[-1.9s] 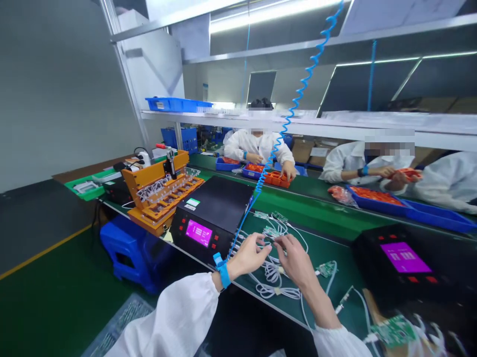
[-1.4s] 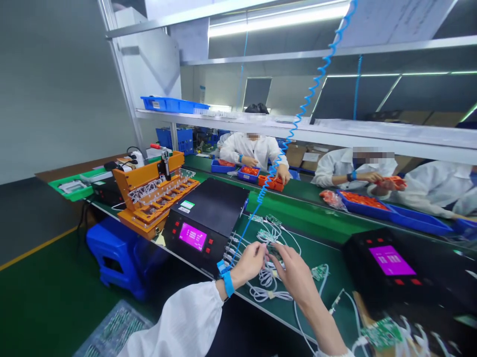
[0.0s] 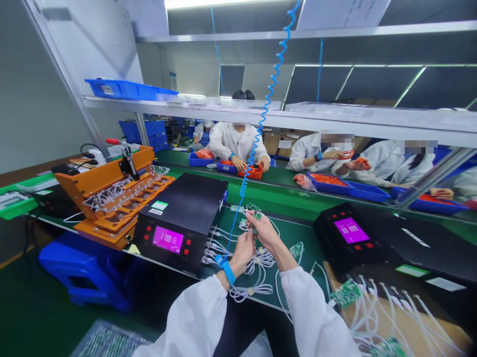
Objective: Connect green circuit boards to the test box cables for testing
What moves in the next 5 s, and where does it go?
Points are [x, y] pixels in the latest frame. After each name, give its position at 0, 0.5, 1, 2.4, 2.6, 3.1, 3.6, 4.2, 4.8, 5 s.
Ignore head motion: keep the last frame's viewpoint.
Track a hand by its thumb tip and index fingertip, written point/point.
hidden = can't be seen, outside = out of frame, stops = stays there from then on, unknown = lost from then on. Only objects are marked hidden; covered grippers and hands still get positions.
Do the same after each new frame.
small green circuit board: [255, 226] [260, 225] [277, 210] hidden hidden hidden hidden hidden hidden hidden
small green circuit board: [252, 218] [257, 219] [277, 207] [261, 222] [262, 222] [270, 215] [275, 212] [264, 201] [255, 208] [261, 212]
bunch of white test cables: [253, 266] [255, 263] [256, 260] [255, 259] [256, 260] [262, 260] [268, 258] [259, 250] [256, 255] [259, 254]
left hand: [256, 224]/[254, 239] [262, 224]/[258, 237] [257, 227]/[255, 240] [252, 219]/[255, 229] [257, 220]/[258, 230] [262, 222]/[264, 233] [276, 220]/[271, 232] [261, 213]/[260, 223] [249, 211]/[249, 211] [250, 207]/[252, 210]
right hand: [246, 212]/[249, 216] [252, 201]/[265, 216] [259, 193]/[275, 202] [256, 223]/[254, 222] [259, 225]/[257, 223] [263, 207]/[264, 210] [267, 207]/[274, 216] [260, 200]/[263, 203] [254, 208]/[254, 208] [259, 211]/[255, 209]

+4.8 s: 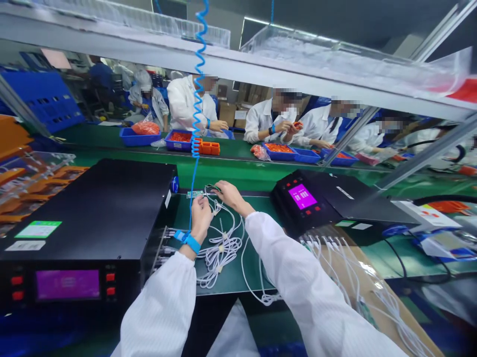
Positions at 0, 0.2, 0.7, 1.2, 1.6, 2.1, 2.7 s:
small green circuit board: [215, 189] [221, 194] [223, 199] [223, 200] [223, 198] [240, 179] [264, 183]
small green circuit board: [208, 190] [213, 193] [217, 199] [218, 199] [218, 199] [239, 177] [260, 180]
bunch of white test cables: [218, 248] [221, 247] [219, 250] [220, 251] [220, 251] [220, 252] [221, 238]
left hand: [206, 197]/[206, 196] [207, 193]/[210, 195] [211, 198]/[213, 206] [215, 202]/[215, 213] [217, 204]/[217, 213] [215, 209]/[214, 220] [235, 192]/[238, 191]
right hand: [212, 191]/[212, 190] [218, 195]/[214, 193] [227, 205]/[220, 204] [225, 209]/[219, 205] [225, 203]/[224, 203] [238, 189]/[234, 187] [255, 187]/[254, 190]

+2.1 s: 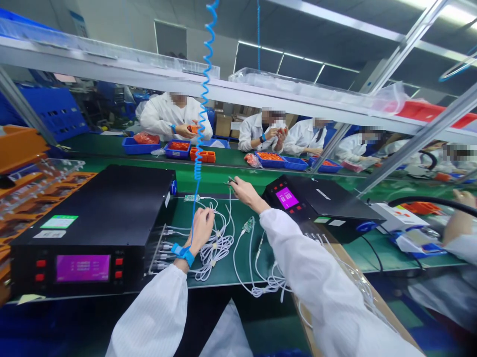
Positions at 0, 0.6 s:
small green circuit board: [233, 182] [250, 184]
small green circuit board: [231, 180] [241, 181]
bunch of white test cables: [214, 246] [215, 233]
left hand: [210, 208]/[209, 218] [227, 193]/[230, 192]
right hand: [231, 191]/[228, 190] [242, 187]/[242, 191]

